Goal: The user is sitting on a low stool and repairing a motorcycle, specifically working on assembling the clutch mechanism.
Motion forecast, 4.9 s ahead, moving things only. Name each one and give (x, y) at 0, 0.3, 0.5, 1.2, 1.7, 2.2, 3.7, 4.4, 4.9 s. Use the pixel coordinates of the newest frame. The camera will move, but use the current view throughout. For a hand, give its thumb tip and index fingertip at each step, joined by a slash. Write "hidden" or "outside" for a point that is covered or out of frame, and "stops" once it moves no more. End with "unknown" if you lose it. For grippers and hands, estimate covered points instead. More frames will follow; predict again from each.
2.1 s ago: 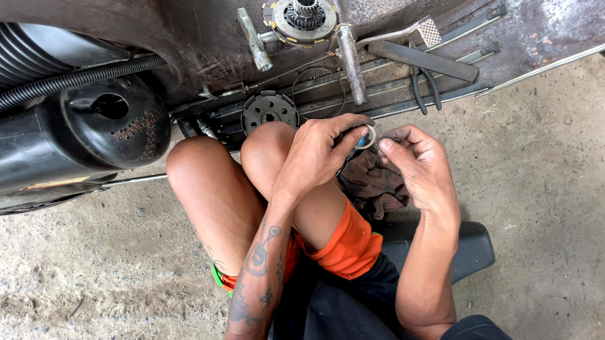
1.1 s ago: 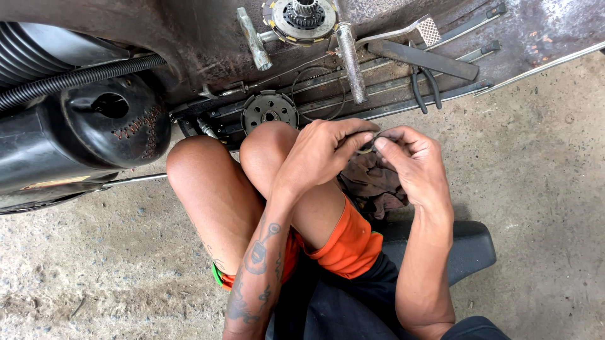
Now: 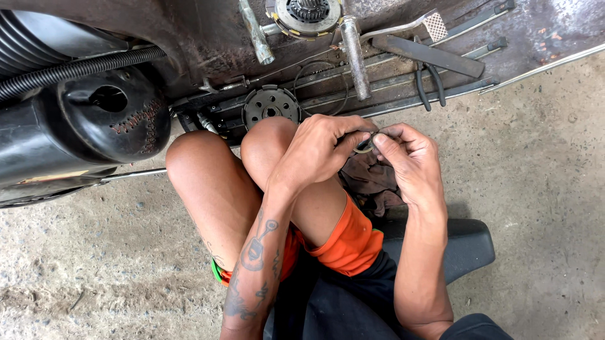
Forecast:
brass ring washer: (364, 142) (368, 135) (366, 140) (365, 145) (365, 146) (366, 144) (353, 109) (359, 111) (356, 114)
left hand: (364, 129)/(377, 132) (365, 126)/(377, 123) (364, 127)/(376, 130) (366, 131)/(382, 131) (365, 134)/(377, 133) (366, 132)/(380, 130) (342, 104)/(345, 99) (352, 102)/(352, 105) (348, 105)/(350, 109)
right hand: (376, 136)/(377, 137) (381, 132)/(382, 133) (376, 138)/(379, 138) (376, 139)/(379, 142) (376, 139)/(377, 141) (377, 139)/(378, 139) (386, 109)/(387, 103) (368, 100)/(363, 106) (365, 98)/(353, 113)

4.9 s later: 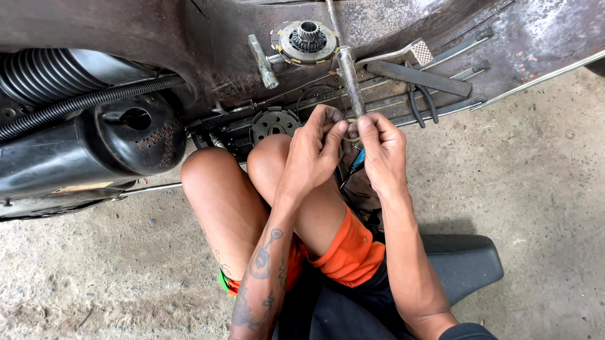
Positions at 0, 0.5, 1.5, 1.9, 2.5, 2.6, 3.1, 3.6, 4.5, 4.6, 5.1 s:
brass ring washer: (351, 130) (378, 140) (258, 120) hidden hidden hidden hidden hidden hidden hidden (261, 102)
left hand: (343, 122)/(345, 126) (366, 140)/(368, 137) (251, 110)/(254, 118) (242, 93)/(240, 106) (239, 90)/(240, 103) (240, 91)/(240, 102) (246, 94)/(242, 103) (247, 93)/(243, 105) (255, 98)/(248, 106) (255, 98)/(247, 105) (253, 103)/(258, 110)
right hand: (359, 117)/(349, 130) (392, 135)/(378, 136) (264, 131)/(260, 104) (276, 140)/(278, 121) (277, 146)/(279, 126) (273, 149)/(276, 124) (282, 144)/(272, 122) (280, 147)/(278, 125) (279, 147)/(270, 115) (276, 149)/(268, 114) (265, 116)/(264, 93)

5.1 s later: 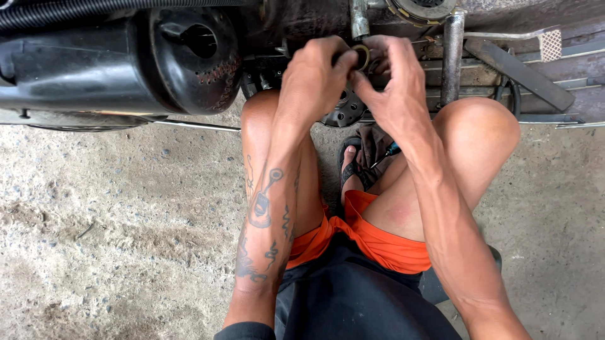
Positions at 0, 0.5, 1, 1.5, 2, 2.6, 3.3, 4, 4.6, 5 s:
brass ring washer: (359, 57) (350, 43) (357, 60) (359, 78) (346, 75) (345, 76) (352, 81) (378, 69) (392, 66) (387, 71)
left hand: (351, 55)/(349, 65) (347, 41)/(332, 62) (347, 57)/(342, 67) (348, 76)/(353, 68) (336, 68)/(336, 63) (335, 73)/(334, 68) (345, 75)/(343, 71) (368, 69)/(369, 63) (379, 52)/(395, 34) (380, 65)/(377, 78)
right hand: (355, 75)/(367, 45) (328, 139)/(351, 100) (329, 147)/(349, 104) (328, 145)/(348, 106) (329, 145)/(348, 111) (325, 148)/(344, 113) (336, 143)/(349, 111) (394, 76)/(378, 87) (409, 63)/(404, 67) (399, 69)/(394, 69)

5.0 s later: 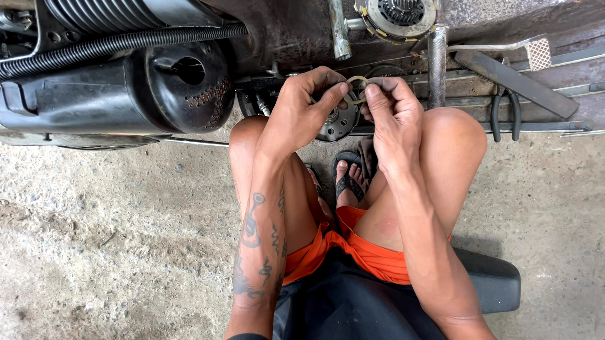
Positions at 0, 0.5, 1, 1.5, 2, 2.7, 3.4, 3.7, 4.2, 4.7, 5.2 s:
brass ring washer: (356, 90) (338, 96) (333, 70) (337, 65) (321, 45) (346, 42) (350, 40) (352, 39) (357, 34) (353, 38) (336, 36)
round clutch hub with center gear: (402, 11) (402, 11) (393, 7) outside outside (359, 40) stops
left hand: (346, 85)/(346, 97) (333, 88)/(336, 95) (324, 60)/(331, 77) (330, 56)/(335, 72) (304, 37)/(313, 40) (348, 54)/(349, 39) (352, 60)/(356, 49) (352, 57)/(355, 49) (366, 72)/(365, 43) (352, 65)/(360, 46) (322, 44)/(329, 36)
right hand: (370, 87)/(366, 87) (334, 109)/(346, 84) outside outside outside (374, 30)/(356, 33) (376, 21)/(356, 23) (377, 23)/(354, 26) (380, 16)/(359, 17) (375, 22)/(357, 24) (381, 22)/(355, 28)

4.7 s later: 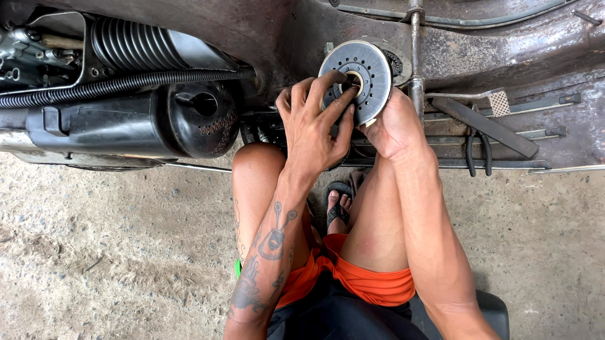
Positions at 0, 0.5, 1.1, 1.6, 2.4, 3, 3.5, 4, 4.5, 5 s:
brass ring washer: (351, 84) (337, 82) (333, 86) (326, 130) (321, 143) (323, 144) (323, 144) (323, 144) (323, 144) hidden
round clutch hub with center gear: (354, 83) (356, 82) (367, 76) (391, 68) (389, 70) (389, 71) (388, 74) (385, 76) (365, 83) (328, 132)
left hand: (350, 105)/(356, 91) (326, 87)/(332, 82) (324, 87)/(322, 83) (317, 128)/(316, 123) (312, 142)/(313, 139) (321, 156)/(318, 134) (323, 157)/(313, 142) (323, 156)/(313, 141) (303, 129)/(304, 118) (303, 120)/(329, 121)
right hand: (367, 72)/(353, 72) (372, 72)/(351, 76) (379, 65)/(363, 66) (406, 77)/(389, 60) (407, 69)/(392, 64) (405, 70)/(392, 64) (404, 70)/(391, 62) (403, 70)/(390, 63) (377, 81)/(370, 87) (324, 121)/(329, 117)

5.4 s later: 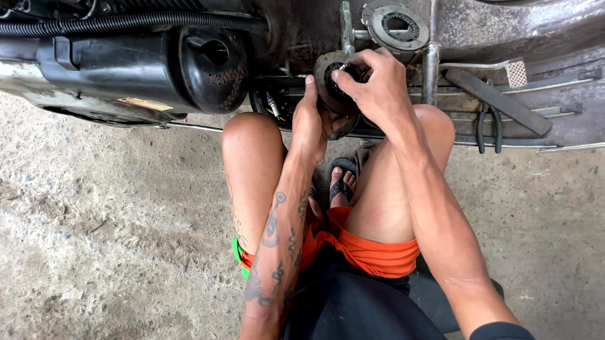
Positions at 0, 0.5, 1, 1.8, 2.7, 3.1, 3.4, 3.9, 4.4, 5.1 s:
round clutch hub with center gear: (339, 83) (331, 76) (330, 77) (335, 79) (345, 83) (325, 86) (319, 87) (319, 94) (337, 101) (331, 104)
ring-shaped clutch friction plate: (324, 74) (321, 73) (317, 72) (321, 77) (488, 8) (469, 24) (466, 25) (465, 32) stops
left hand: (309, 79)/(339, 82) (303, 70)/(341, 64) (296, 73)/(336, 59) (302, 73)/(334, 61) (296, 69)/(344, 41) (280, 75)/(322, 48) (273, 74)/(323, 50) (281, 80)/(311, 64) (316, 99)/(317, 99) (310, 106)/(307, 101)
right hand: (336, 73)/(345, 67) (338, 66)/(338, 50) (333, 73)/(337, 51) (319, 121)/(345, 28) (461, 17)/outside (444, 30)/(487, 5) (443, 22)/(477, 10) (319, 113)/(325, 71) (338, 118)/(342, 83) (335, 119)/(336, 93)

